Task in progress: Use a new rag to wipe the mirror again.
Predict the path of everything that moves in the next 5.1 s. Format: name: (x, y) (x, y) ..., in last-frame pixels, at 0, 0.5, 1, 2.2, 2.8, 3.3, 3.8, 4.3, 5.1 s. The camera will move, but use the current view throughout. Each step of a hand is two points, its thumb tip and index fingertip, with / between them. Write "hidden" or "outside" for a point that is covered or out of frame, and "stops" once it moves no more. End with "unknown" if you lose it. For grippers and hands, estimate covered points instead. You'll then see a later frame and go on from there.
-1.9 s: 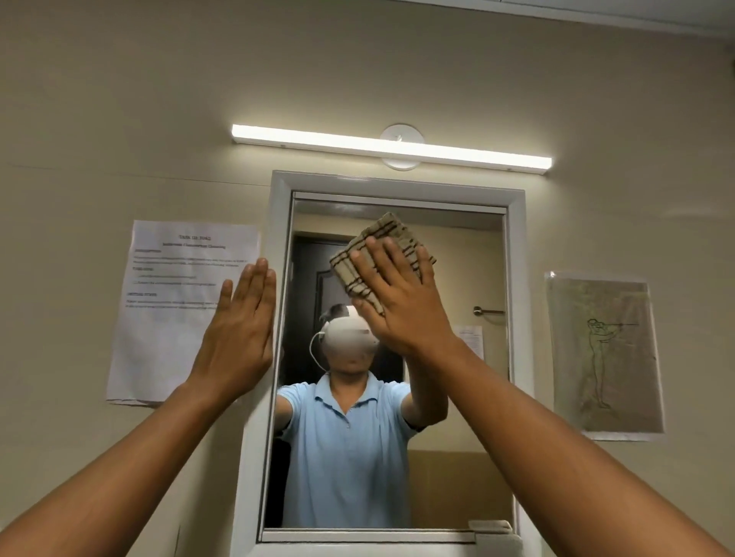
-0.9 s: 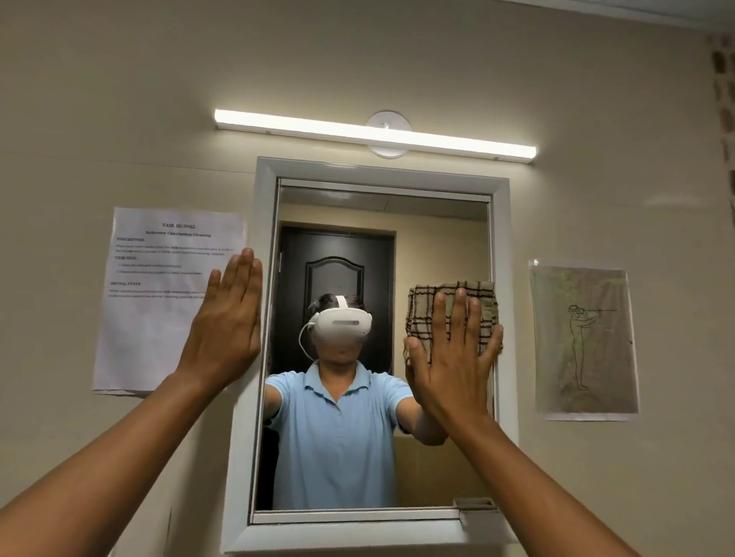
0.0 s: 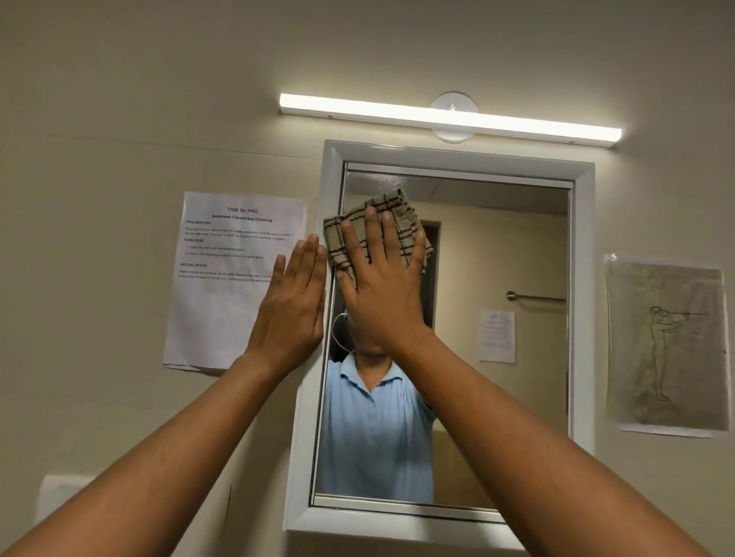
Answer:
beige checkered rag: (377, 239) (387, 310) (522, 278) (372, 292) (383, 394) (532, 376) (520, 416) (390, 318) (358, 391)
left hand: (321, 295)/(319, 249) (319, 332)/(319, 282) (315, 344)/(321, 288) (316, 363)/(313, 314) (319, 400)/(316, 345) (310, 404)/(316, 348) (314, 403)/(314, 348) (302, 413)/(309, 356) (301, 429)/(302, 377)
right hand: (341, 268)/(353, 222) (367, 354)/(365, 303) (489, 307)/(508, 257) (338, 327)/(351, 279) (369, 437)/(361, 385) (490, 387)/(527, 348) (472, 422)/(514, 388) (346, 335)/(382, 296) (323, 417)/(341, 366)

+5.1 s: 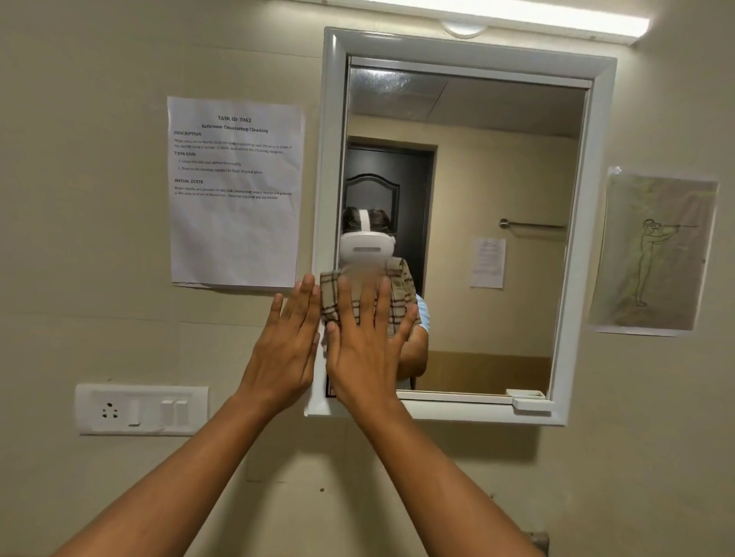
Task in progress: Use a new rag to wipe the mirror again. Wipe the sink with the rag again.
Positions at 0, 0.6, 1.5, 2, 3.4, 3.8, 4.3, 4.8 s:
beige checkered rag: (367, 299) (372, 270) (524, 340) (530, 349) (441, 409) (503, 465) outside outside
left hand: (316, 332)/(314, 287) (313, 337)/(313, 289) (324, 377)/(331, 316) (323, 376)/(331, 316) (320, 410)/(330, 352) (379, 510)/(372, 452) outside outside
right hand: (335, 322)/(351, 276) (336, 293)/(355, 250) (463, 340)/(528, 316) (480, 334)/(537, 328) (448, 446)/(412, 423) (532, 534)/(489, 455) outside outside

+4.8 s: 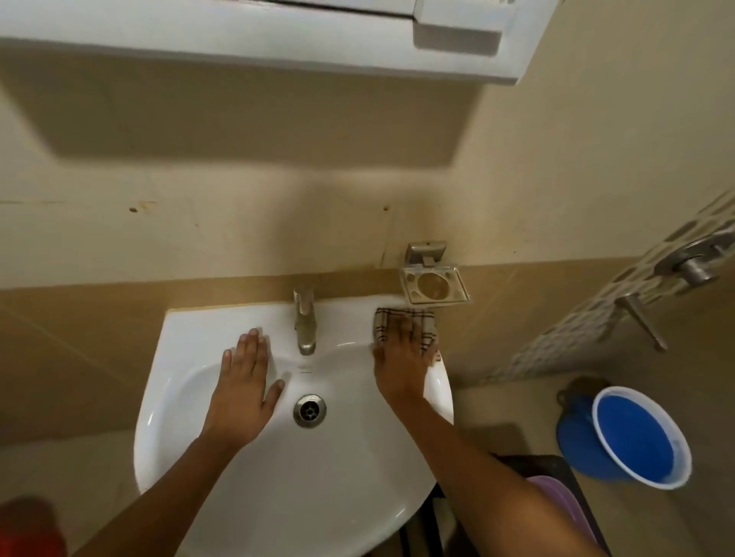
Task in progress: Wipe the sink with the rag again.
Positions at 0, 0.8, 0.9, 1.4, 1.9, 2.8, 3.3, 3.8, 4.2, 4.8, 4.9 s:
beige checkered rag: (404, 331) (366, 315) (354, 318) (387, 319) (354, 321) (260, 325) (208, 334) (195, 331) (161, 396) (212, 521) (234, 537)
left hand: (280, 376)/(259, 338) (276, 355)/(252, 322) (267, 353)/(241, 323) (250, 357)/(228, 334) (249, 359)/(228, 332) (195, 368)/(178, 333) (168, 365)/(161, 340) (142, 365)/(160, 355) (113, 412)/(128, 410) (148, 510)/(146, 475) (163, 529)/(159, 491)
right hand: (378, 347)/(393, 323) (333, 332)/(354, 300) (321, 339)/(338, 305) (371, 346)/(375, 310) (338, 344)/(339, 314) (251, 349)/(254, 319) (177, 351)/(199, 322) (162, 339)/(184, 309) (125, 430)/(139, 379) outside/(206, 505) outside/(230, 521)

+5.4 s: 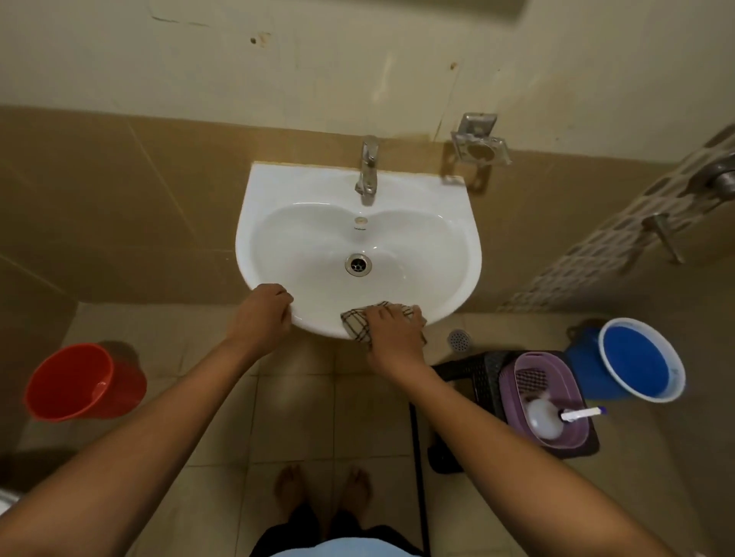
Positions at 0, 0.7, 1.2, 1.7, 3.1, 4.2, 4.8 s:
beige checkered rag: (380, 324) (430, 303) (466, 238) (426, 207) (355, 299) (417, 260) (304, 253)
left hand: (281, 311)/(283, 311) (276, 296)/(260, 304) (254, 274)/(251, 243) (258, 263)/(252, 224) (257, 257)/(252, 215) (256, 246)/(253, 215) (252, 227)/(257, 201)
right hand: (371, 348)/(365, 308) (401, 309)/(415, 296) (459, 262)/(458, 224) (432, 237)/(408, 203) (346, 308)/(339, 289) (413, 274)/(395, 260) (292, 263)/(297, 241)

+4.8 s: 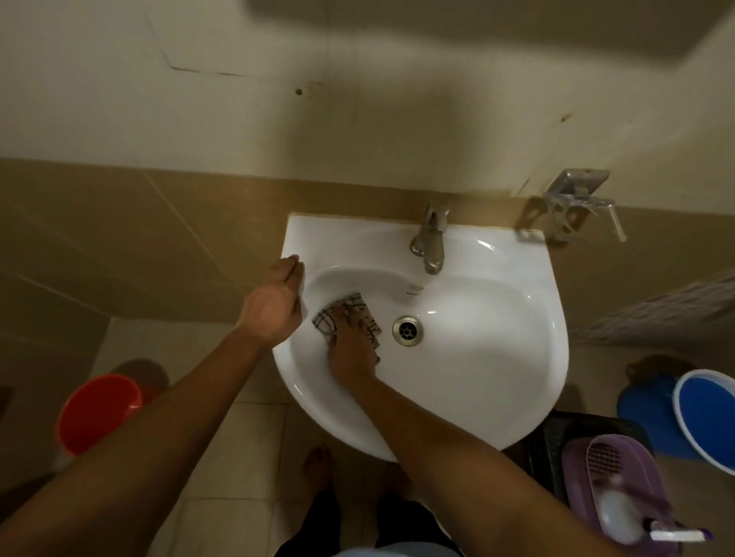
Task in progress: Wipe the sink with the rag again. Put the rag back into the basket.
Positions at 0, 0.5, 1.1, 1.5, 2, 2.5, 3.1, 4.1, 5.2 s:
beige checkered rag: (347, 325) (447, 328) (402, 299) (326, 308) (427, 338) (352, 367) (378, 403) (415, 420) (634, 495)
left hand: (289, 302)/(295, 268) (294, 297)/(294, 265) (292, 298)/(294, 267) (280, 299)/(291, 266) (280, 304)/(292, 269) (279, 303)/(293, 272) (311, 329)/(303, 303) (410, 419)/(400, 390) (651, 447)/(659, 476)
right hand: (334, 339)/(339, 308) (449, 340)/(451, 319) (402, 289)/(394, 289) (300, 328)/(323, 289) (413, 359)/(408, 331) (344, 384)/(339, 361) (392, 397)/(368, 374) (435, 419)/(439, 402) (637, 490)/(632, 473)

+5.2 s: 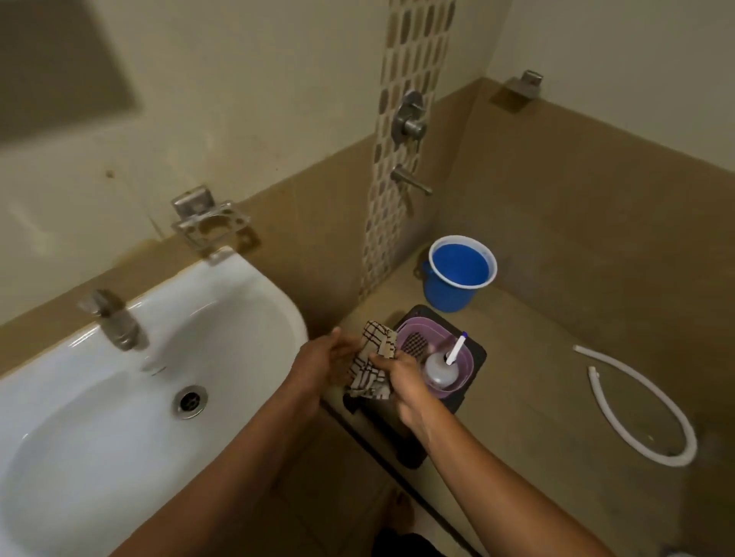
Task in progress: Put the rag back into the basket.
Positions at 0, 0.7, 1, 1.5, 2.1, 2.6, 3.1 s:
beige checkered rag: (373, 361) (439, 336) (430, 333) (422, 342) (417, 344) (414, 340) (418, 337)
left hand: (339, 330)/(359, 340) (435, 335)/(436, 338) (425, 332)/(428, 329) (417, 340)/(413, 339) (412, 345)/(407, 340) (415, 360)/(417, 340) (422, 355)/(419, 334)
right hand: (368, 357)/(367, 349) (442, 333)/(438, 329) (453, 336)/(454, 334) (472, 350)/(483, 344) (457, 362)/(470, 354) (453, 371)/(469, 354) (456, 370)/(473, 352)

